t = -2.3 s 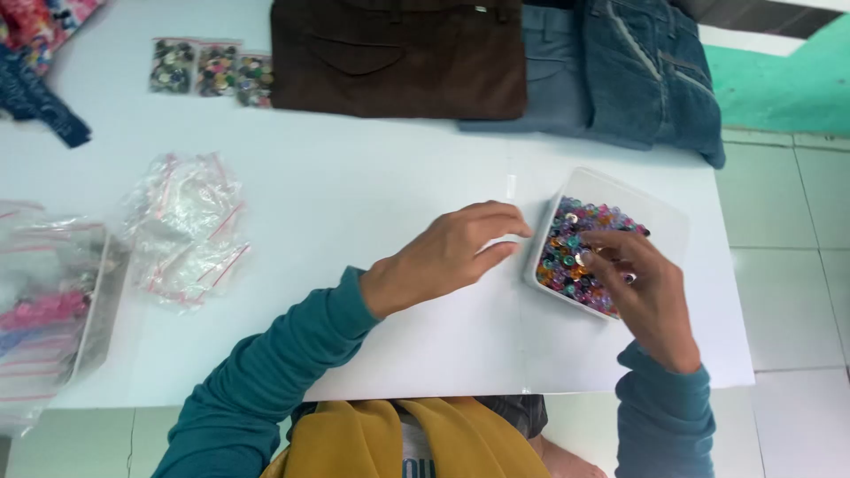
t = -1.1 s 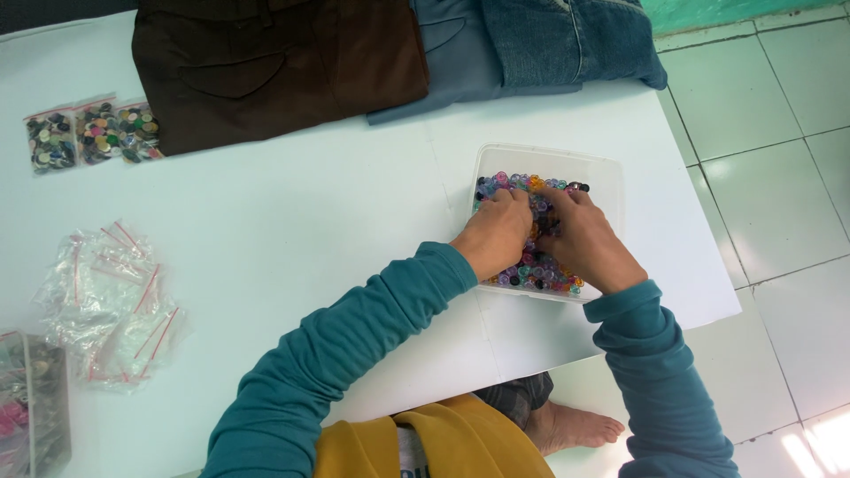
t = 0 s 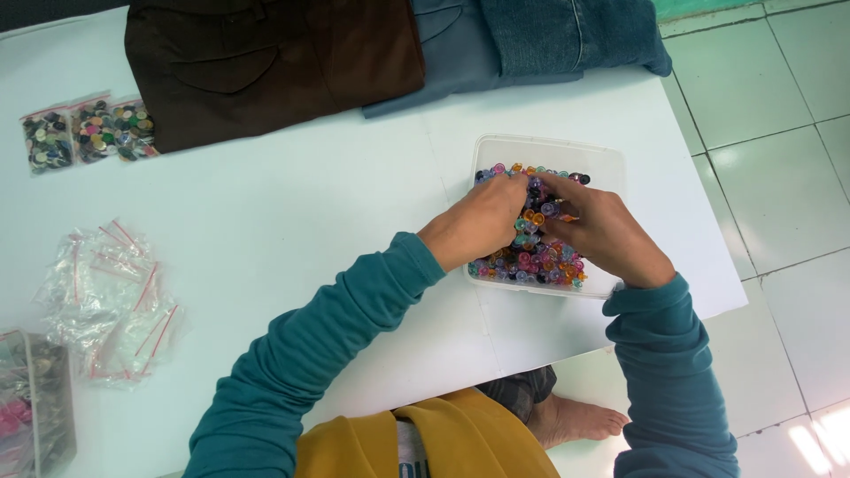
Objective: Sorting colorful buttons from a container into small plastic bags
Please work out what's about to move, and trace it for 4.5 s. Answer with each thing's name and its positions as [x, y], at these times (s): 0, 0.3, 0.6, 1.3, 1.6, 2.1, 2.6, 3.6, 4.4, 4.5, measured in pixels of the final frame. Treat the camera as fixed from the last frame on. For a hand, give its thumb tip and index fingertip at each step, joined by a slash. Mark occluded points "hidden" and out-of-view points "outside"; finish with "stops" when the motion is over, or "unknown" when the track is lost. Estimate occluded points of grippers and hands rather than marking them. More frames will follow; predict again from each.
orange button: hidden hidden hidden hidden [426, 224] [321, 243] [315, 246] stops
orange button: hidden hidden hidden hidden [449, 220] [335, 237] stops
left hand: [512, 216]/[520, 177] [519, 205]/[522, 197] [524, 221]/[518, 225] [504, 223]/[507, 223] [416, 231]/[415, 225] [308, 255]/[306, 246] [303, 252]/[301, 236] [532, 239]/[531, 241] [523, 233]/[514, 239] [511, 228]/[498, 233]
right hand: [550, 231]/[539, 173] [579, 215]/[556, 189] [561, 225]/[548, 217] [540, 231]/[538, 217] [446, 232]/[450, 218] [330, 244]/[328, 236] [332, 244]/[328, 233] [570, 245]/[564, 236] [557, 239]/[553, 226] [545, 232]/[540, 222]

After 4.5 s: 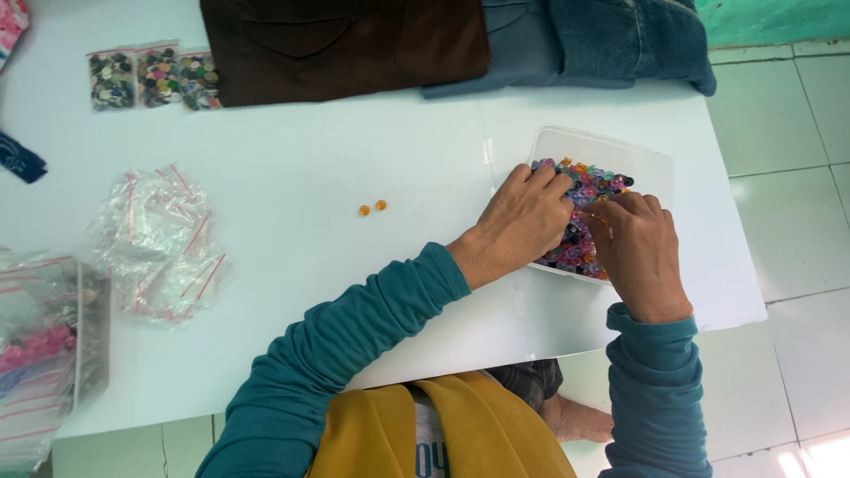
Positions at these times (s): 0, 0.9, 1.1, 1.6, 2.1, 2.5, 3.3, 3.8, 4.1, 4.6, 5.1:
orange button: hidden hidden hidden hidden hidden hidden hidden [495, 219] [379, 252] [369, 264] [370, 263]
orange button: hidden hidden hidden hidden hidden hidden hidden hidden [428, 245] [385, 255] [387, 256]
left hand: [563, 212]/[551, 215] [365, 239]/[356, 232] [368, 239]/[358, 232] [384, 222]/[378, 213] [551, 233]/[556, 243] [562, 234]/[556, 242] [583, 228]/[571, 238] [489, 225]/[483, 215] [372, 259]/[366, 253] [362, 269]/[356, 264] [373, 249]/[366, 239]
right hand: [593, 221]/[589, 211] [381, 234]/[382, 226] [381, 234]/[384, 224] [411, 227]/[413, 218] [599, 253]/[595, 248] [597, 261]/[591, 248] [598, 213]/[599, 208] [557, 213]/[559, 210] [425, 248]/[426, 239] [382, 257]/[385, 252] [403, 253]/[405, 242]

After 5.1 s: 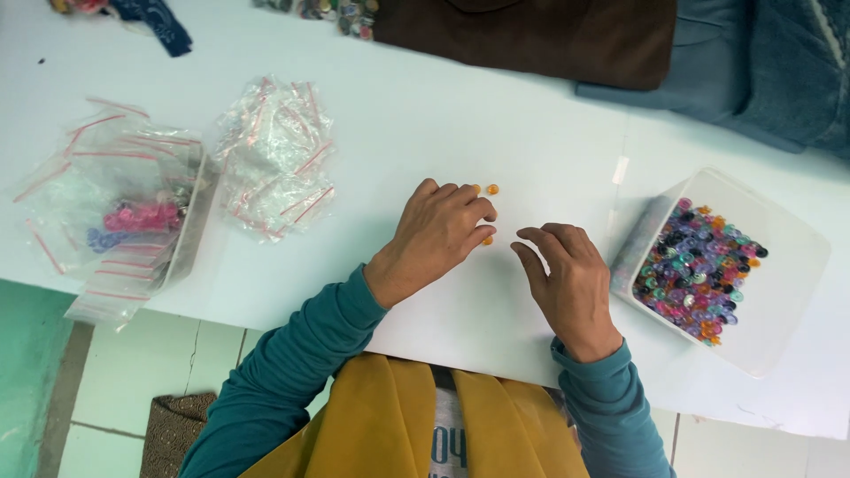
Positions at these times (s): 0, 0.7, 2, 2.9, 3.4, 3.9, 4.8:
orange button: hidden hidden [588, 247] [467, 260] [466, 259] hidden hidden
orange button: hidden hidden [646, 261] [483, 261] [483, 264] hidden hidden
left hand: [490, 230]/[486, 218] [664, 264]/[667, 266] [597, 251]/[608, 246] [467, 268]/[464, 257] [468, 268]/[465, 255] [588, 260]/[583, 251] [656, 245]/[655, 248]
right hand: [518, 243]/[524, 233] [726, 298]/[721, 285] [675, 280]/[674, 265] [491, 267]/[485, 260] [494, 269]/[488, 262] [616, 290]/[619, 281] [663, 283]/[662, 270]

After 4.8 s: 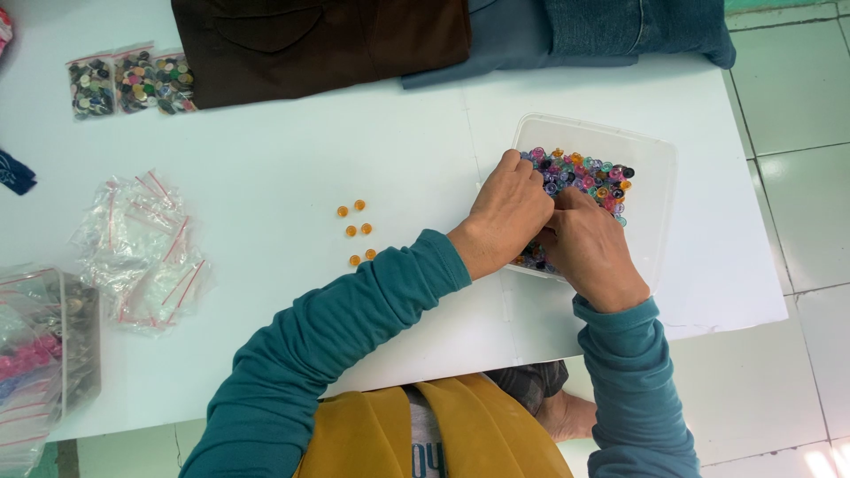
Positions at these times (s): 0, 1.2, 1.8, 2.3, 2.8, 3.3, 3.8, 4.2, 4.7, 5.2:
orange button: hidden [357, 185] [348, 193] [344, 197] stops
small clear zip bag: hidden hidden hidden hidden [182, 283] [136, 271] [270, 194] [295, 205] [297, 207] [306, 212]
left hand: [523, 204]/[523, 207] [321, 194]/[317, 183] [328, 195]/[325, 188] [213, 245]/[212, 238] [165, 296]/[165, 291] [155, 296]/[82, 273] [277, 195]/[271, 197] [306, 203]/[291, 214] [305, 205]/[291, 221] [338, 223]/[298, 177]
right hand: [545, 236]/[541, 224] [361, 193]/[357, 180] [351, 194]/[346, 178] [252, 228]/[242, 216] [191, 259]/[158, 247] [156, 266]/[155, 263] [284, 205]/[273, 188] [297, 223]/[291, 208] [301, 226]/[308, 205] [316, 224]/[321, 220]

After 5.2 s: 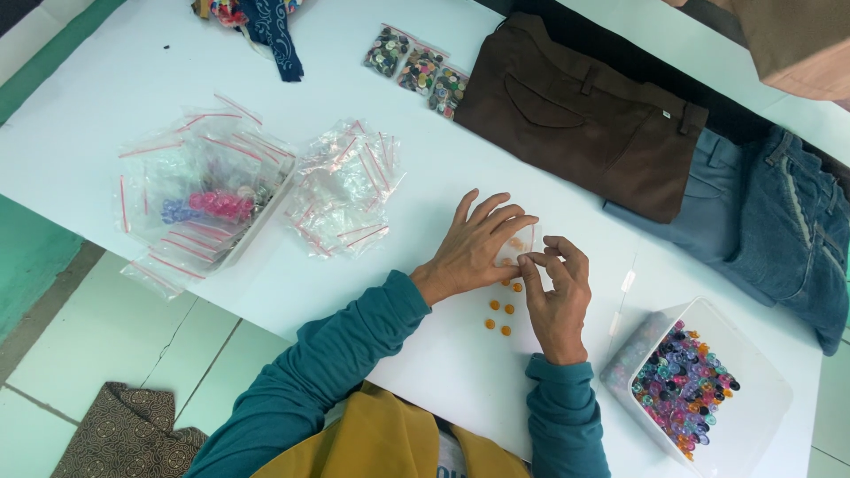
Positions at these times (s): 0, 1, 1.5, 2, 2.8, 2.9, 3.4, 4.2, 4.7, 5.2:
orange button: [521, 247] [529, 241] [535, 237] [525, 239] hidden hidden hidden hidden hidden hidden
small clear zip bag: [518, 244] [497, 224] [501, 232] [503, 236] [500, 230] [499, 228] [504, 233] [503, 239] [507, 244] [500, 227]
left hand: [529, 267]/[533, 218] [514, 246]/[511, 196] [516, 255]/[515, 209] [518, 261]/[517, 212] [514, 254]/[513, 206] [513, 252]/[512, 203] [517, 257]/[518, 208] [518, 262]/[518, 215] [521, 266]/[523, 220] [515, 251]/[514, 202]
right hand: [525, 259]/[528, 258] [514, 245]/[522, 236] [534, 244]/[538, 229] [532, 243]/[538, 226] [518, 256]/[529, 246] [516, 270]/[524, 255] [511, 262]/[514, 259] [528, 248]/[534, 234] [536, 241]/[542, 229] [509, 285]/[509, 268]

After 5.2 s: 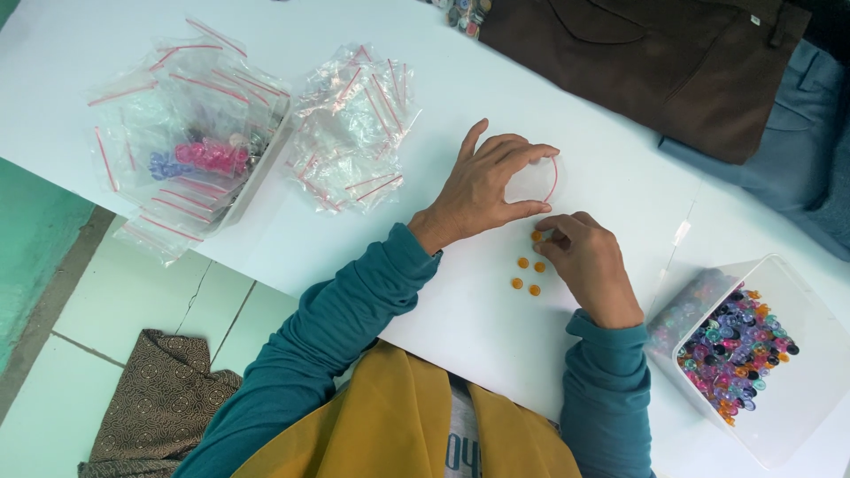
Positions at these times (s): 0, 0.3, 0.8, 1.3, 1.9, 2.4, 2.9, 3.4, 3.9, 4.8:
orange button: [537, 236] [535, 233] [576, 208] hidden hidden hidden hidden hidden hidden hidden
orange button: [522, 263] [522, 263] [522, 263] [522, 263] [522, 263] [519, 262] [586, 235] [570, 231] hidden hidden
small clear zip bag: [534, 181] [536, 185] [541, 199] [543, 203] [545, 206] [548, 207] stops
left hand: [550, 209]/[552, 150] [553, 214]/[556, 156] [556, 228]/[562, 173] [557, 232]/[565, 176] [557, 233]/[566, 180] [559, 235]/[568, 181] [560, 245]/[572, 189] stops
right hand: [541, 247]/[541, 228] [539, 241]/[541, 230] [578, 216]/[582, 201] [576, 210]/[583, 192] [553, 270]/[559, 252] [517, 267]/[516, 254] [583, 244]/[588, 227] [574, 240]/[581, 222] [585, 227]/[594, 209] [518, 296]/[514, 278]

